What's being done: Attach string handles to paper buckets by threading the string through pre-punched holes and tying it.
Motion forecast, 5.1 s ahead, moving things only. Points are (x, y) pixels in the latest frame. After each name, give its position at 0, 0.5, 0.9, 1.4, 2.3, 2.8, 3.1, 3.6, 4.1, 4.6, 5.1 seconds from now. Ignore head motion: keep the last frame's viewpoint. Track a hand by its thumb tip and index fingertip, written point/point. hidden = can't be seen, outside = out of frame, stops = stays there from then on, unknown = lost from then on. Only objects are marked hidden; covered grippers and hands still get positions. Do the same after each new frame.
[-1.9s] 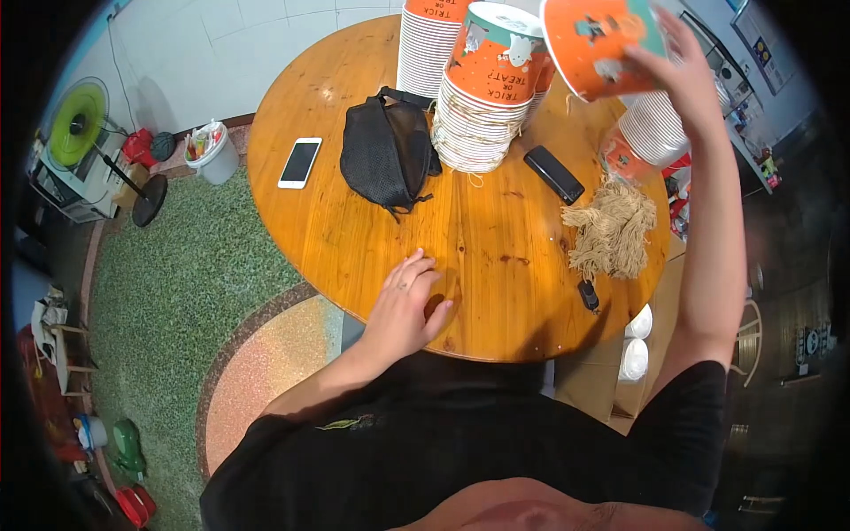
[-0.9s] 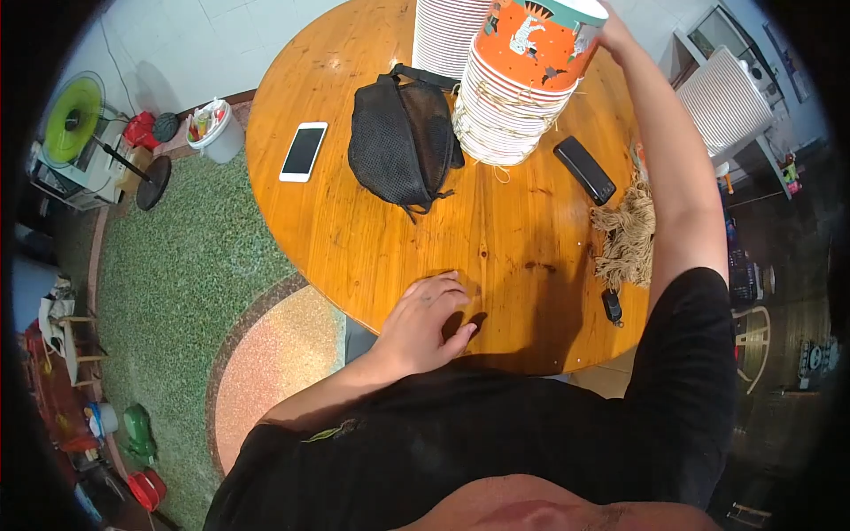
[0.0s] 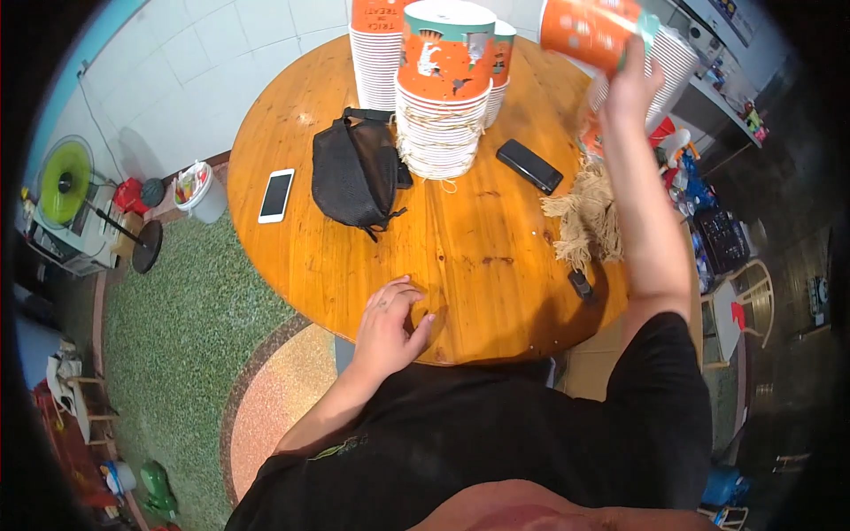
orange Halloween paper bucket: (591, 32) (492, 256) (473, 295) (444, 311) (444, 311) (447, 311) (432, 309) (409, 264) stops
left hand: (428, 315)/(419, 296) (462, 289)/(447, 248) (455, 321)/(443, 300) (429, 329)/(406, 307) (421, 372)/(394, 357) (411, 352)/(405, 346) (411, 357)/(399, 346) (428, 329)/(436, 314) (434, 324)/(439, 304) (444, 333)/(447, 312) (436, 328)/(441, 307)
right hand: (636, 41)/(649, 57) (531, 331)/(561, 249) (532, 334)/(538, 235) (475, 345)/(468, 268) (477, 374)/(483, 277) (481, 361)/(482, 279) (468, 365)/(475, 276) (577, 234)/(578, 224) (566, 236)/(569, 234) (559, 246)/(562, 242) (559, 252)/(560, 250)

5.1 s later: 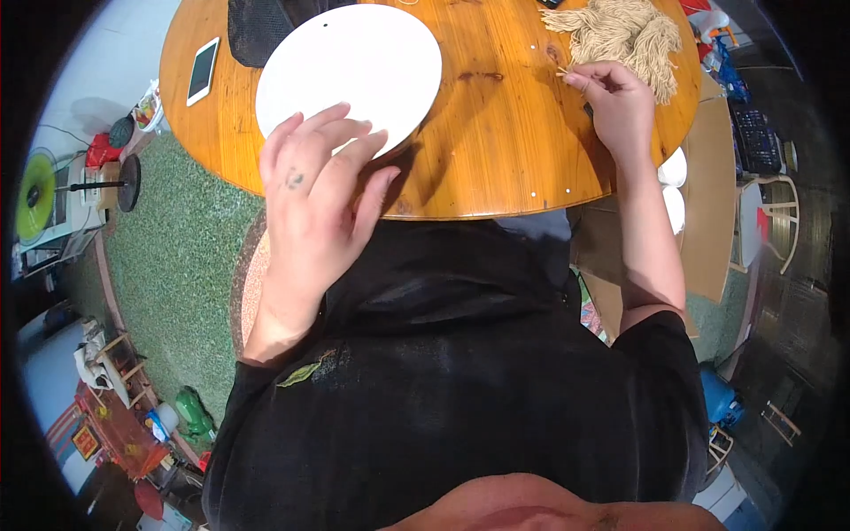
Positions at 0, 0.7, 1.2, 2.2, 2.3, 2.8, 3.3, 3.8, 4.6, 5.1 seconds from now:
orange Halloween paper bucket: (349, 82) (349, 82) (349, 82) (358, 107) (359, 108) (357, 112) (395, 119) stops
piece of tan twine: (568, 73) (530, 129) (532, 157) (523, 145) (523, 146) (518, 141) (514, 141) (476, 156) (420, 141) (439, 137)
left hand: (381, 170)/(378, 137) (442, 198)/(443, 162) (413, 216)/(413, 202) (388, 155)/(392, 131) (389, 156)/(393, 131) (390, 156)/(394, 129) (397, 146)/(416, 133) (366, 123)/(370, 117) (405, 128)/(399, 127) (411, 137)/(418, 128)
right hand: (573, 76)/(575, 74) (485, 185)/(504, 170) (436, 226)/(437, 201) (422, 157)/(429, 154) (422, 156)/(429, 153) (415, 152)/(419, 150) (414, 148)/(421, 145) (424, 161)/(430, 154) (443, 131)/(449, 126) (471, 137)/(482, 130)

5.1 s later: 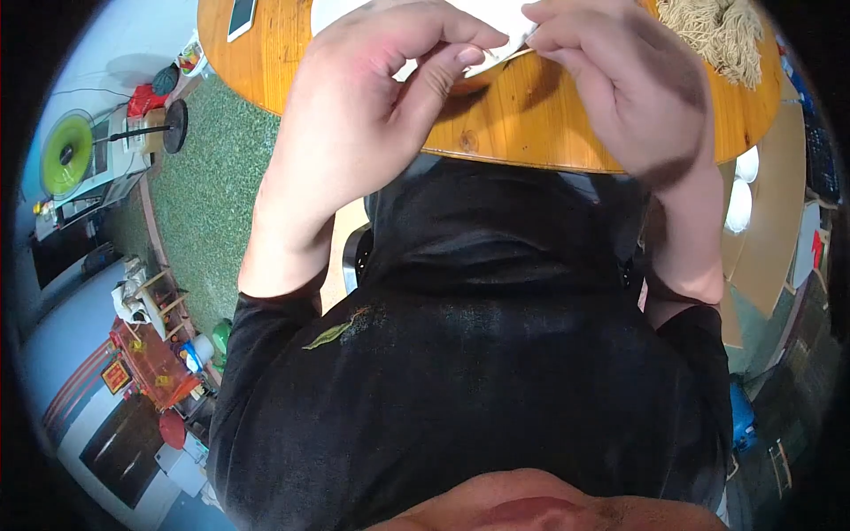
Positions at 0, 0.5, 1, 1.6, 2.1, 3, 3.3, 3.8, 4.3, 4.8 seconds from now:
piece of tan twine: (518, 53) (489, 48) (492, 32) (518, 48) (518, 74) (519, 83) (525, 81) (499, 45) (500, 52) (506, 80)
left hand: (482, 50)/(491, 41) (481, 55)/(466, 4) (483, 65)/(480, 8) (486, 81)/(481, 33) (503, 94)/(498, 48) (489, 95)/(472, 50) (493, 81)/(463, 33) (490, 104)/(438, 26) (482, 71)/(471, 43) (501, 99)/(487, 75)
right hand: (559, 57)/(574, 50) (523, 46)/(516, 29) (525, 36)/(529, 5) (566, 60)/(579, 35) (532, 87)/(541, 59) (528, 37)/(514, 27) (523, 42)/(500, 23) (496, 97)/(495, 71) (502, 86)/(501, 69) (529, 87)/(503, 81)

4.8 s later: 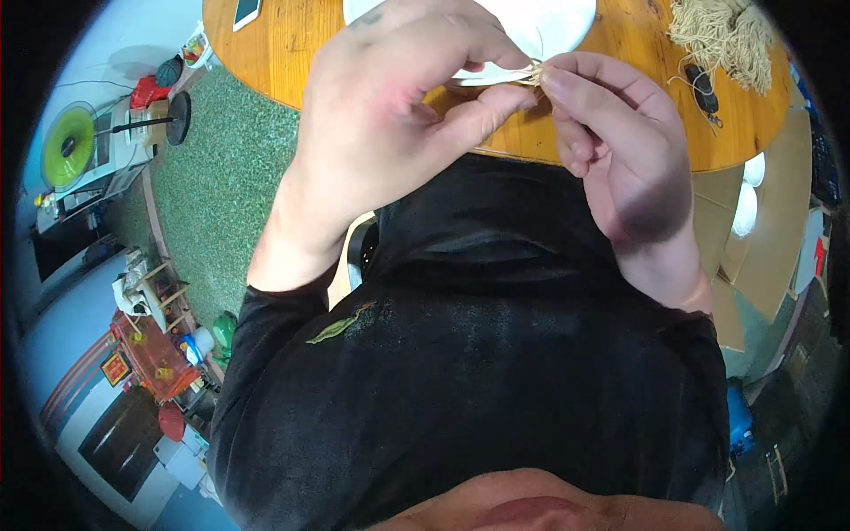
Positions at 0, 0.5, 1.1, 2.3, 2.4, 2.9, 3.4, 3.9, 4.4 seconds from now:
piece of tan twine: (537, 72) (543, 70) (528, 60) (538, 104) (547, 100) (550, 73) (516, 67) (517, 52) (522, 20)
left hand: (531, 91)/(521, 64) (518, 83)/(533, 65) (493, 58)/(495, 51) (457, 42)/(454, 26) (455, 42)/(450, 35) (513, 104)/(504, 96) (502, 50)/(503, 40) (492, 38)/(492, 19) (466, 36)/outside
right hand: (560, 81)/(531, 73) (567, 81)/(533, 73) (557, 71)/(548, 48) (573, 121)/(578, 117) (594, 124)/(597, 117) outside (553, 81)/(562, 55) (545, 69)/(543, 52) (539, 72)/(532, 57)

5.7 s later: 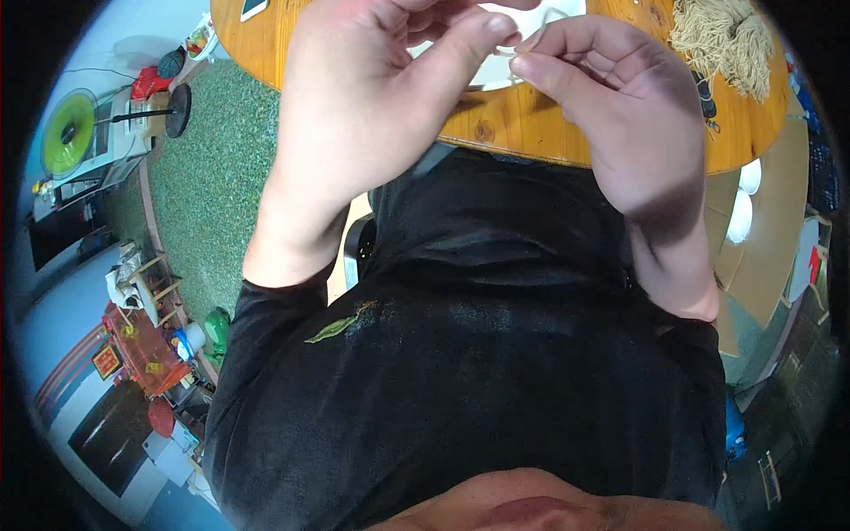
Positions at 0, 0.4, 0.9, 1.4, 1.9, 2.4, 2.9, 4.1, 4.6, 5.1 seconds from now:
piece of tan twine: (542, 27) (538, 41) (538, 40) (530, 42) (520, 47) (523, 53) (540, 54) (527, 78) (531, 91) (529, 57)
left hand: (520, 31)/outside (505, 68)/(510, 16) (529, 80)/(529, 51) (496, 82)/(492, 52) (502, 76)/(484, 21) (512, 64)/(477, 11) (522, 57)/(493, 8) (520, 52)/(521, 19) (515, 43)/(504, 14) (529, 55)/(511, 16)
right hand: (538, 65)/(528, 49) (547, 65)/(543, 53) (545, 60)/(544, 49) (554, 69)/(545, 52) (567, 72)/(553, 41) (542, 98)/(542, 79) (554, 88)/(558, 75) (527, 100)/(544, 93) (534, 125)/(557, 106) (534, 92)/(544, 56)

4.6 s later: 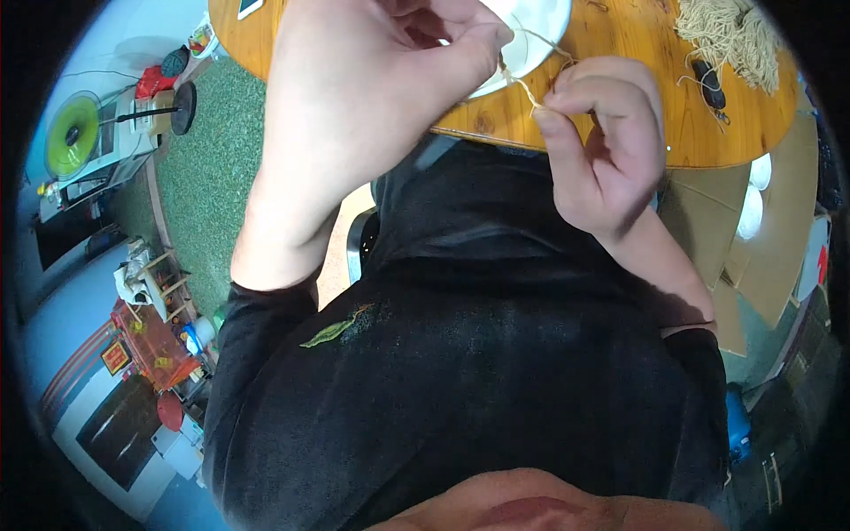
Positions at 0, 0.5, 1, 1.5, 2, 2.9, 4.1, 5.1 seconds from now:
orange Halloween paper bucket: (502, 35) (502, 35) (502, 35) (502, 35) (502, 35) (394, 21) outside outside
piece of tan twine: (523, 82) (518, 46) (515, 61) (511, 69) (509, 82) (488, 148) outside (545, 1)
left hand: (502, 32)/(489, 1) (516, 44)/(495, 2) (521, 28)/outside (483, 30)/outside (480, 96)/(468, 44) (401, 131)/(346, 103) (338, 64)/(353, 35) (514, 141)/(511, 125)
right hand: (529, 119)/(552, 97) (527, 83)/(535, 44) (529, 73)/(538, 65) (517, 93)/(539, 88) (532, 117)/(547, 88) (625, 244)/(608, 230) (631, 6)/outside (585, 79)/(637, 17)

